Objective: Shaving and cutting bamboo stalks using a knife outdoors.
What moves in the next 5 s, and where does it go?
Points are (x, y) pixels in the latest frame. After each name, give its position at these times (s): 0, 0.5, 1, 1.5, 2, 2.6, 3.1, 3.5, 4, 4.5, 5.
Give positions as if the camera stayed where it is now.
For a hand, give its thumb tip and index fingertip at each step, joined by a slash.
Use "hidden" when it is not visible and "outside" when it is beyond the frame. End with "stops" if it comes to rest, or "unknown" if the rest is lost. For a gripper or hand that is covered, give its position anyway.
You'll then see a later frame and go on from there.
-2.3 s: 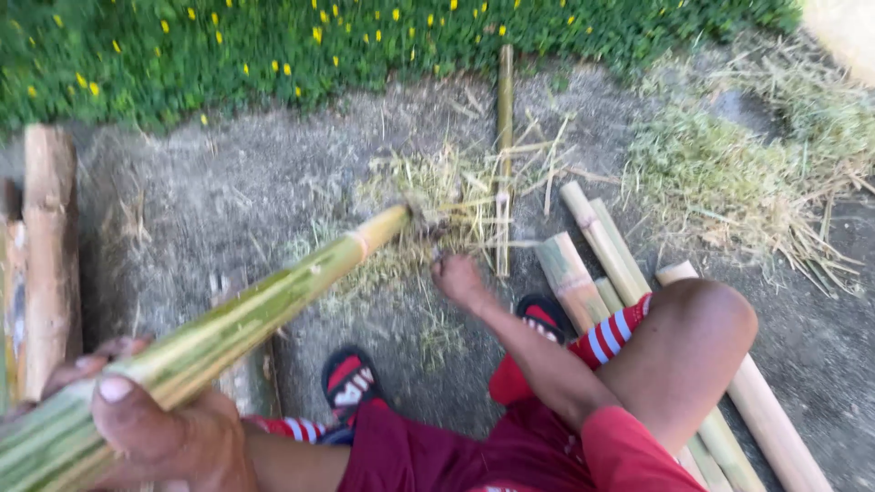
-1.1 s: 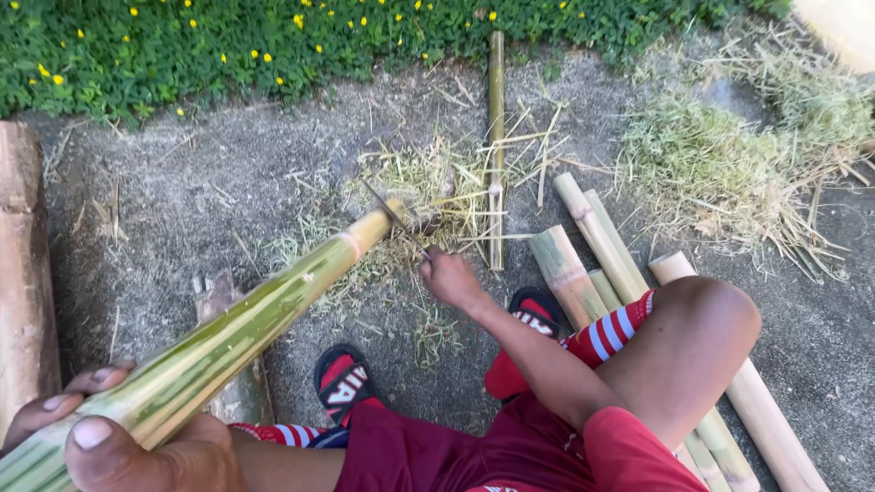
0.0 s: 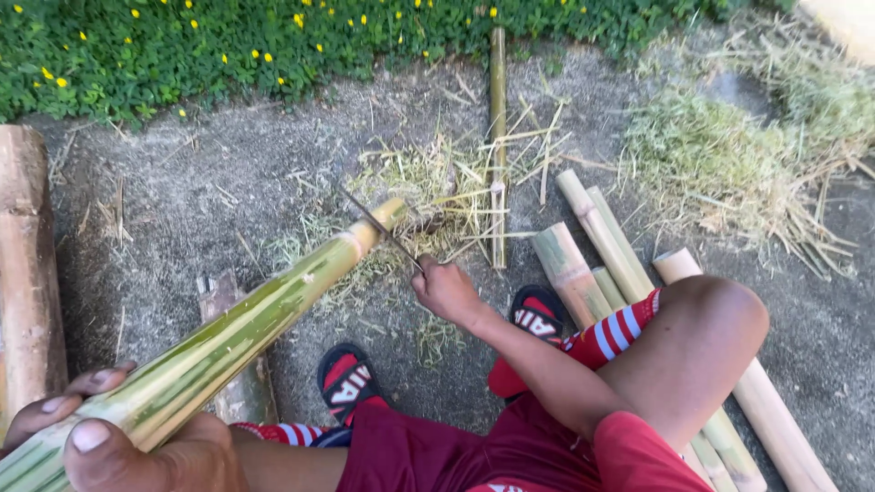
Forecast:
partly shaved green bamboo stalk: (221, 347) (223, 344) (224, 335) (228, 335) (222, 327) (226, 329) (220, 320) (228, 322) (226, 324) (220, 326) (217, 323)
long knife: (383, 230) (399, 214) (405, 216) (400, 218) (380, 215) (387, 222) (416, 210) (375, 226) (367, 233) (343, 233) (351, 227)
left hand: (78, 416)/(58, 416) (113, 412)/(36, 431) (73, 412)/(59, 406) (58, 421)/(48, 404) (41, 402)/(68, 374) (54, 407)/(64, 369) (66, 417)/(64, 378) (62, 406)/(63, 372) (52, 409)/(38, 386) (53, 412)/(39, 392) (62, 393)/(86, 379)
right hand: (423, 275)/(420, 278) (430, 262)/(430, 268) (429, 262)/(428, 265) (432, 262)/(426, 266) (422, 262)/(415, 264) (425, 256)/(420, 255) (443, 250)/(441, 248) (415, 260)/(410, 263) (410, 266)/(404, 266) stops

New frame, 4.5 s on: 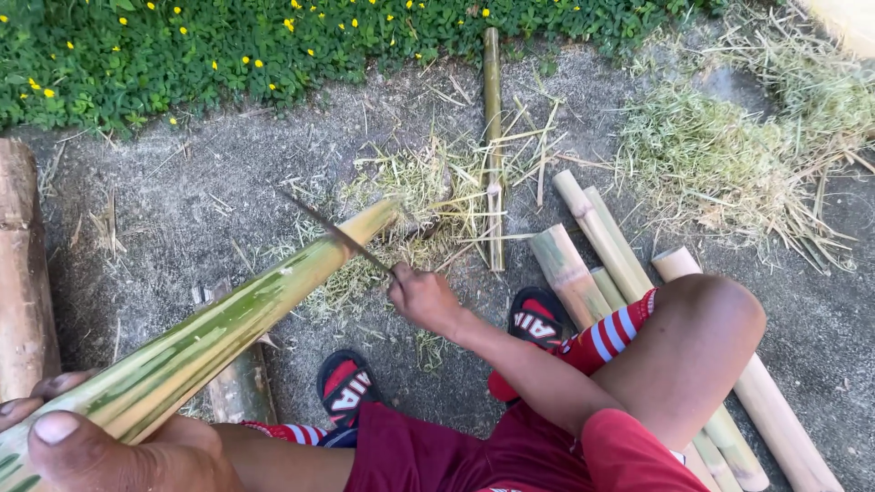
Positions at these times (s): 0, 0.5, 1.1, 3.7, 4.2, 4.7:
partly shaved green bamboo stalk: (219, 332) (216, 329) (211, 329) (240, 362) (237, 361) (233, 360)
long knife: (342, 236) (350, 231) (395, 221) (371, 246) (354, 275) (373, 247)
left hand: (53, 421)/(39, 401) (62, 401)/(86, 387) (60, 433)/(82, 405) (96, 471)/(55, 451) unknown
right hand: (404, 270)/(399, 275) (406, 267)/(400, 273) (420, 259)/(419, 264) (413, 282)/(409, 283) (415, 304)/(407, 305) (416, 286)/(409, 285)

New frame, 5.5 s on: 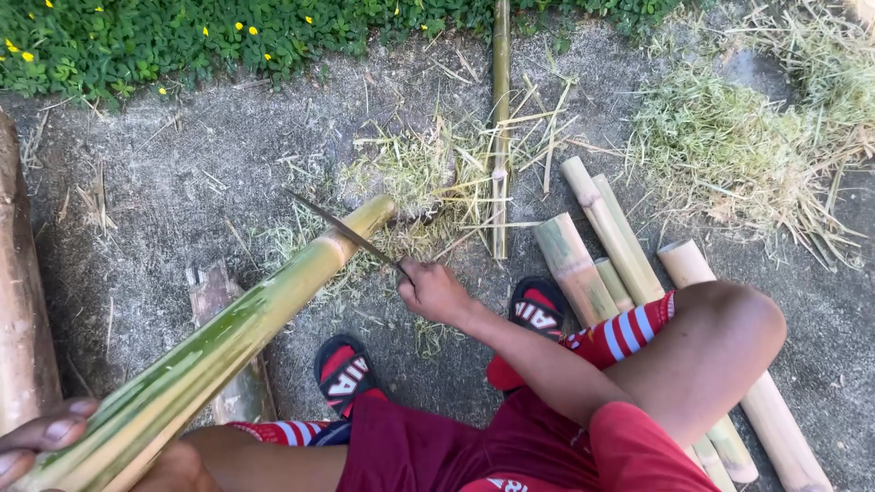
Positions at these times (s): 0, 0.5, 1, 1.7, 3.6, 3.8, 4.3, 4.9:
long knife: (351, 235) (381, 221) (403, 212) (369, 226) (411, 212) (361, 227) (388, 211) (391, 213)
right hand: (416, 283)/(409, 286) (423, 267)/(413, 267) (435, 256)/(426, 255) (425, 269)/(416, 273) (440, 247)/(441, 250) (431, 266)/(423, 267) (435, 256)/(429, 254) (437, 258)/(435, 258)

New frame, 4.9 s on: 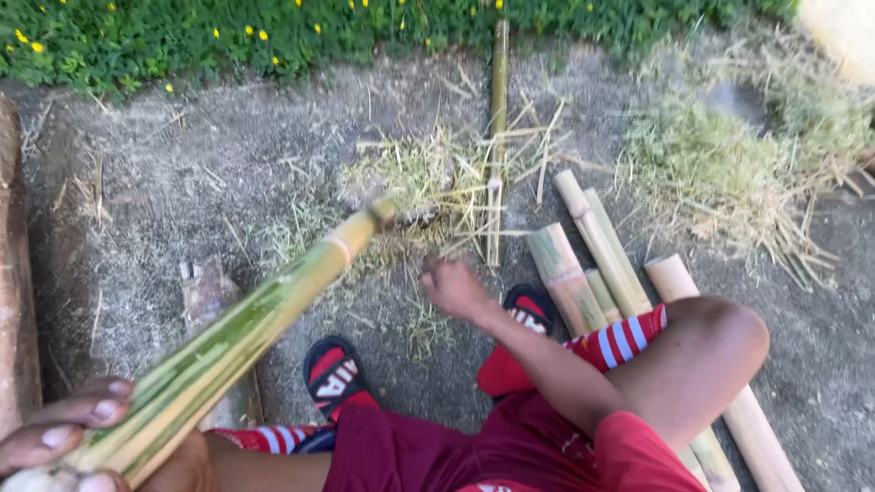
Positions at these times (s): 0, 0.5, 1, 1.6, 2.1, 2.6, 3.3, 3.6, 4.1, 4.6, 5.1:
partly shaved green bamboo stalk: (239, 342) (246, 337) (244, 348) (248, 342) (247, 359) (248, 348) (252, 339) (248, 334) (237, 348) (222, 337) (223, 328)
long knife: (388, 230) (383, 246) (413, 235) (376, 247) (399, 241) (367, 257) (390, 241) (405, 227) (387, 240) (377, 242) (344, 256)
left hand: (83, 459)/(69, 444) (98, 454)/(81, 433) (102, 464)/(68, 449) (112, 460)/(67, 445) (122, 465)/(70, 445) (120, 454)/(77, 440) (131, 449)/(93, 429) (109, 451)/(82, 426) (106, 452)/(54, 441) (31, 438)/(36, 428) (22, 438)/(57, 415)
right hand: (432, 275)/(429, 275) (430, 276)/(428, 271) (441, 267)/(443, 268) (435, 281)/(432, 281) (437, 277)/(436, 275) (432, 280)/(431, 275) (445, 269)/(440, 264) (439, 269)/(437, 266) (433, 285)/(429, 281) (420, 289)/(417, 286) (402, 294)/(397, 294)

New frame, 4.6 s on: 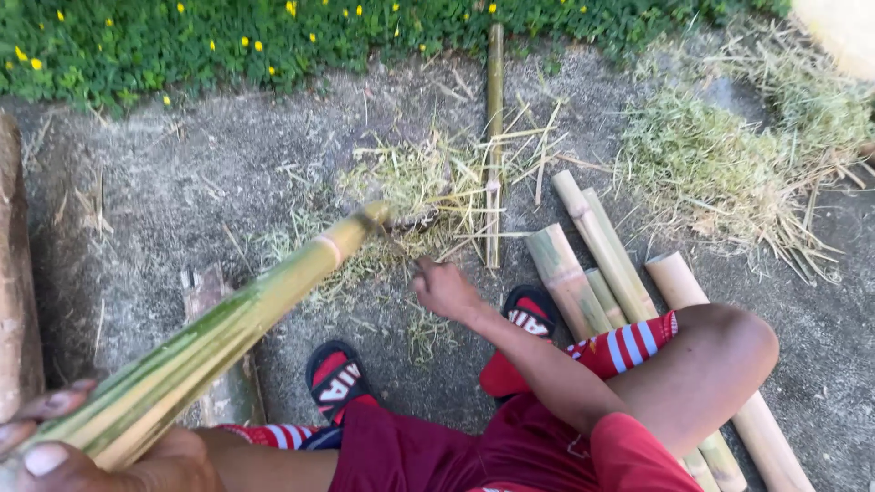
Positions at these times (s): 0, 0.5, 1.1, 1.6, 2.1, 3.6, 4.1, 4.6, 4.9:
long knife: (381, 235) (349, 249) (407, 222) (408, 227) (363, 250) (396, 219) (397, 225) (383, 224) (411, 228)
left hand: (40, 441)/(45, 430) (32, 440)/(66, 417) (43, 438)/(77, 408) (42, 446)/(63, 422) (28, 433)/(61, 408) (42, 428)/(85, 406) (53, 442)/(99, 407) (53, 411)/(100, 394) (38, 420)/(93, 404)
right hand: (426, 282)/(423, 278) (408, 287)/(403, 287) (434, 268)/(427, 267) (436, 264)/(431, 260) (418, 289)/(415, 284) (420, 269)/(416, 273) (426, 267)/(422, 269) (420, 271)/(419, 274) (432, 263)/(427, 264)

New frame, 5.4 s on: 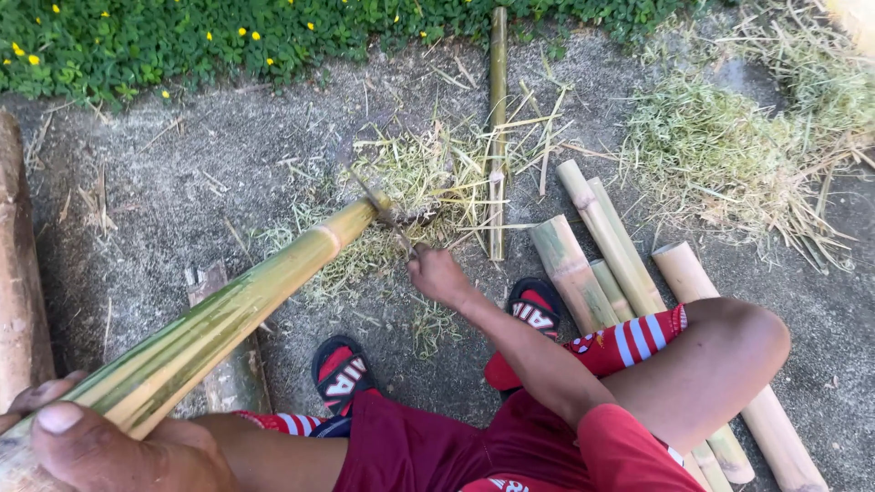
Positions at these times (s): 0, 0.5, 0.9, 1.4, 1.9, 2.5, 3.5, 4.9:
partly shaved green bamboo stalk: (219, 325) (217, 313) (214, 327) (225, 324) (224, 325) (226, 320) (222, 326) (167, 364)
long knife: (386, 216) (370, 223) (385, 226) (368, 234) (341, 245) (387, 224) (405, 219) (473, 214)
left hand: (50, 422)/(112, 406) (53, 425)/(113, 403) (38, 421)/(111, 409) (80, 415)/(116, 397) (60, 419)/(98, 397) (57, 401)/(110, 386) (39, 407)/(99, 394) (104, 385)/outside
right hand: (419, 269)/(409, 269) (415, 272)/(409, 274) (417, 274)/(415, 275) (415, 282)/(407, 282) (406, 284)/(398, 287) (415, 269)/(406, 271) (428, 263)/(423, 268) (467, 260)/(475, 237)

